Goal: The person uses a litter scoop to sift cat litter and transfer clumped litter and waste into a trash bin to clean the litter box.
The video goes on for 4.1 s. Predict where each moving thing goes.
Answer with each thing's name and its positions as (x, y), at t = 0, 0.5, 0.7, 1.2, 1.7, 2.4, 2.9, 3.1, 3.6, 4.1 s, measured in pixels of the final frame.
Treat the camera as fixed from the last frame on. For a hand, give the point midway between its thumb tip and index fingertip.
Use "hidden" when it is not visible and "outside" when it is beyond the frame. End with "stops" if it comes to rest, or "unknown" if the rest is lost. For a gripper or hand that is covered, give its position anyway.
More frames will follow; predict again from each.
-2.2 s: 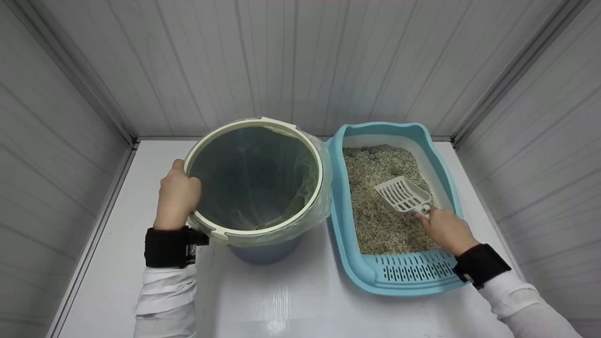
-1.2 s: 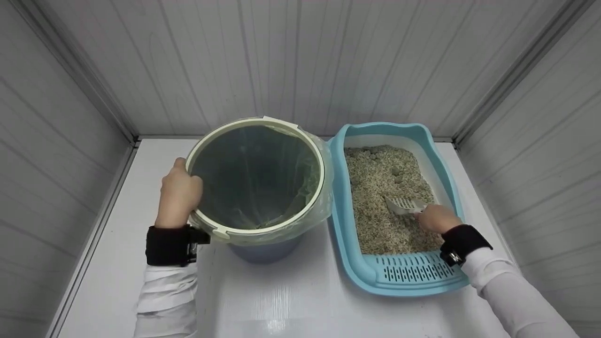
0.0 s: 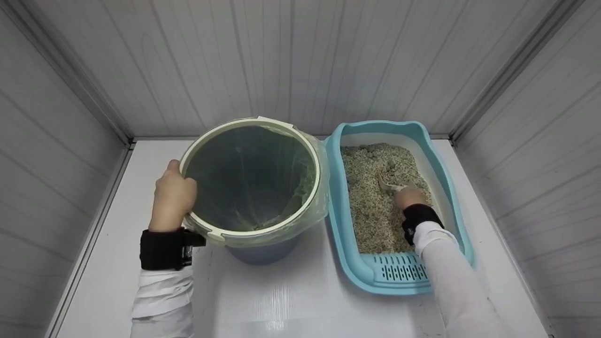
white slotted litter scoop: (394, 183) (397, 174) (398, 171) (398, 161) (407, 159) (408, 158) (407, 161) (407, 161) (406, 170) (402, 172)

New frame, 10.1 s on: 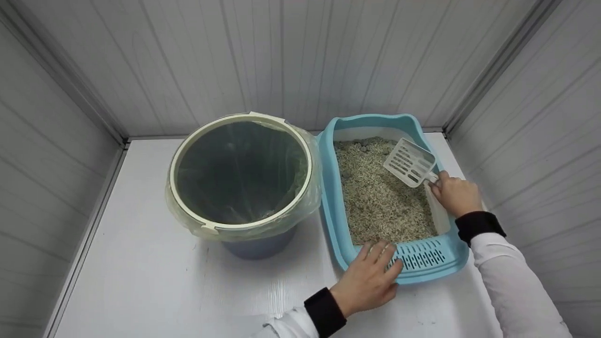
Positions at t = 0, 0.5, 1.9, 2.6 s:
left hand: (394, 270) (410, 270) stops

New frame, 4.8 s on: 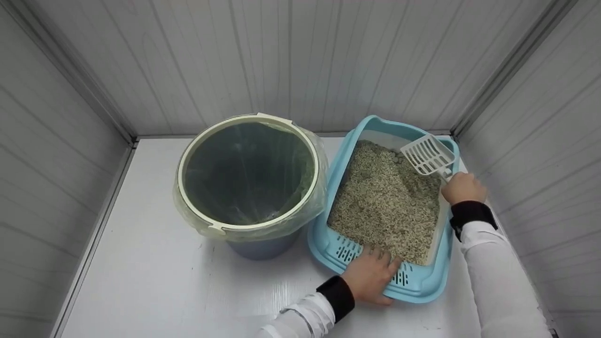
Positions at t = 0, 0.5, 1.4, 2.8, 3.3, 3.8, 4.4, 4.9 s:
light blue litter box: (387, 207) (387, 207) (392, 208) (394, 207) (393, 206) (394, 206) (399, 207) (403, 206)
left hand: (393, 278) (393, 279) (391, 278) (426, 282) stops
right hand: (447, 186) (448, 187) (452, 190) (453, 173) stops

